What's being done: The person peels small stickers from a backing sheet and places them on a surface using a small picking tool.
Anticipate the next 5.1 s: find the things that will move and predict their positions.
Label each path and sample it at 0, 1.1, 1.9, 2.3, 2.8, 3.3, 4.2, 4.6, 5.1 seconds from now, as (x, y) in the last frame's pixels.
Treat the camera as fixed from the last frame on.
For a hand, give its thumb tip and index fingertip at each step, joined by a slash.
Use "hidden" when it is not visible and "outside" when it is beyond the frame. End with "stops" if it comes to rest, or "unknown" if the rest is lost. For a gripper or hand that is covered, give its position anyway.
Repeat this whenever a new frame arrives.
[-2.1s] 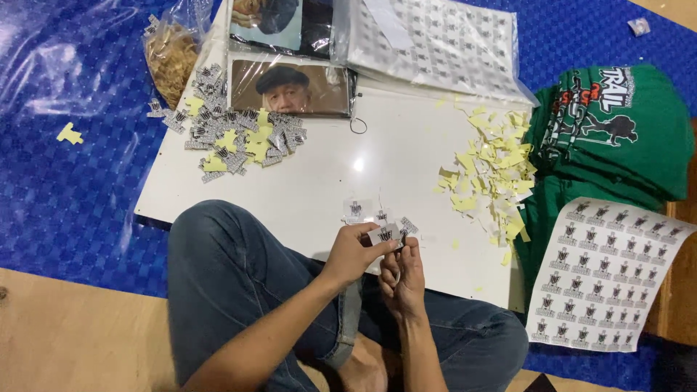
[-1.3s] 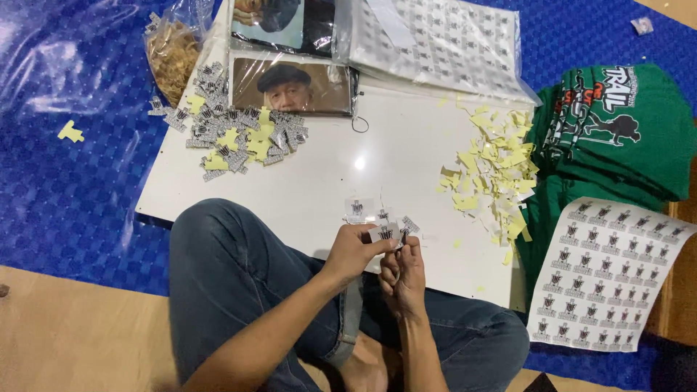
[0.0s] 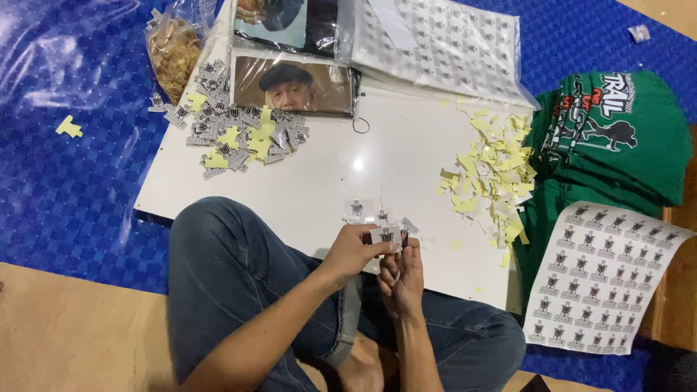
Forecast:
black thread snips: (402, 247) (403, 246) (402, 246) (404, 247) (405, 250) (420, 251) (407, 252) (402, 251) (403, 247)
left hand: (387, 242)/(381, 246) (399, 242)/(395, 241) (392, 241)/(388, 237) (400, 242)/(395, 240) (384, 236)/(383, 236) (395, 245)/(396, 243) (393, 235)/(389, 231) (393, 241)/(389, 233) (396, 245)/(392, 238)

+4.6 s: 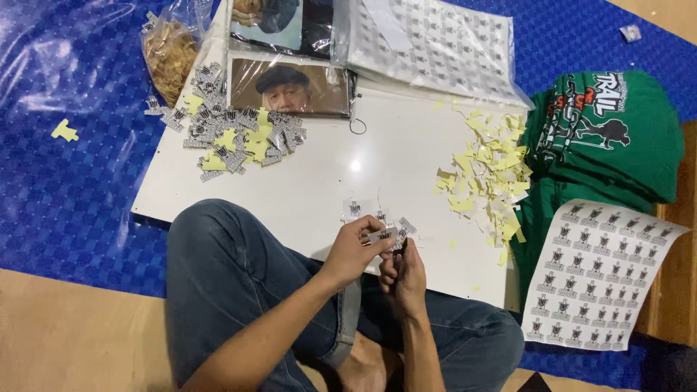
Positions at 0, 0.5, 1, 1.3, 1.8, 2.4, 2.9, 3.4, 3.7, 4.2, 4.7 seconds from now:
left hand: (391, 241)/(386, 233) (394, 245)/(389, 239) (395, 246)/(390, 238) (395, 244)/(389, 239) (394, 242)/(389, 236) (391, 241)/(389, 234) (391, 242)/(389, 237) (395, 249)/(393, 242) (394, 251)/(394, 242) (393, 247)/(388, 247) (399, 247)/(394, 247)
right hand: (411, 242)/(392, 249) (411, 243)/(395, 236) (411, 244)/(398, 234) (414, 245)/(397, 232) (418, 243)/(400, 244) (420, 249)/(403, 243) (411, 245)/(390, 252) (412, 245)/(397, 249) stops

